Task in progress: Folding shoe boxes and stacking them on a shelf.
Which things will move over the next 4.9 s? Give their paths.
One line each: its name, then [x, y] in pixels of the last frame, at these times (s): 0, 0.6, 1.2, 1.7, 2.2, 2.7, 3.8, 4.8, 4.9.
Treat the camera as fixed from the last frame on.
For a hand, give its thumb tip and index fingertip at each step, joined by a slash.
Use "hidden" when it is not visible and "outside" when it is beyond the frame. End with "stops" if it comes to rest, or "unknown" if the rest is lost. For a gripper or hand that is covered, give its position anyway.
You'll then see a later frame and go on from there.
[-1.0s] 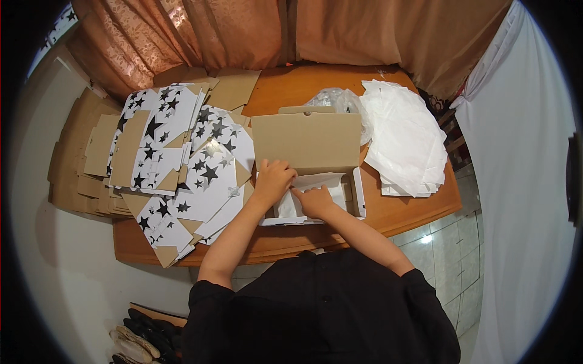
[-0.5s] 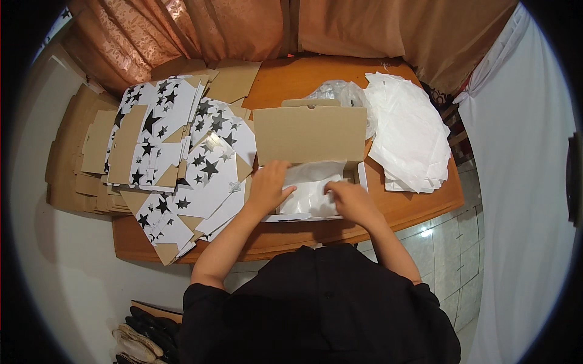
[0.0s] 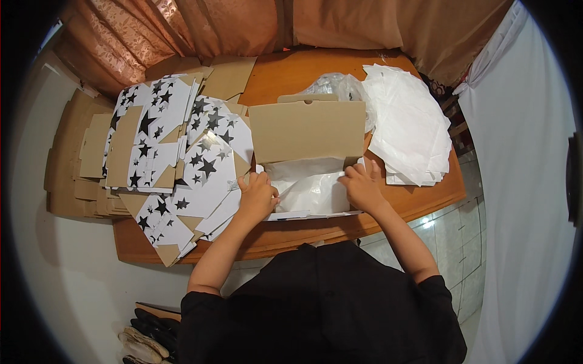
white tissue paper sheet: [308, 187] [301, 187] [301, 191] [291, 193] [292, 190] [297, 195] [312, 201] [307, 207] [308, 197]
left hand: [278, 205]/[274, 202] [273, 195]/[261, 191] [274, 210]/[266, 199] [276, 212]/[271, 206] [275, 218]/[273, 210] [282, 208]/[276, 196] [282, 199]/[290, 197] [281, 205]/[285, 201] [283, 214]/[284, 206]
right hand: [349, 184]/[342, 184] [350, 183]/[340, 176] [334, 176]/[323, 173] [308, 198]/[302, 191] [308, 196]/[312, 190] [303, 208]/[308, 196] [346, 209]/[345, 209] [338, 171]/[339, 154] [368, 139]/[390, 125]

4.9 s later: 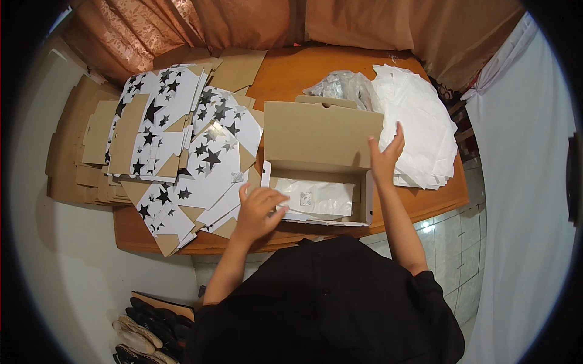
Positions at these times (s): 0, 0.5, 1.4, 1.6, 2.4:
star-patterned shoe box: [320, 171] [316, 170] [311, 162] [312, 162] [318, 155]
left hand: [285, 209]/[286, 201] [296, 203]/[296, 196] [304, 198]/[304, 197] [301, 196]/[293, 185] [295, 180]/[270, 158]
right hand: [373, 138]/[396, 124] [368, 152]/[387, 133] [337, 190]/[344, 176] [337, 190]/[344, 176] [341, 182]/[351, 168]

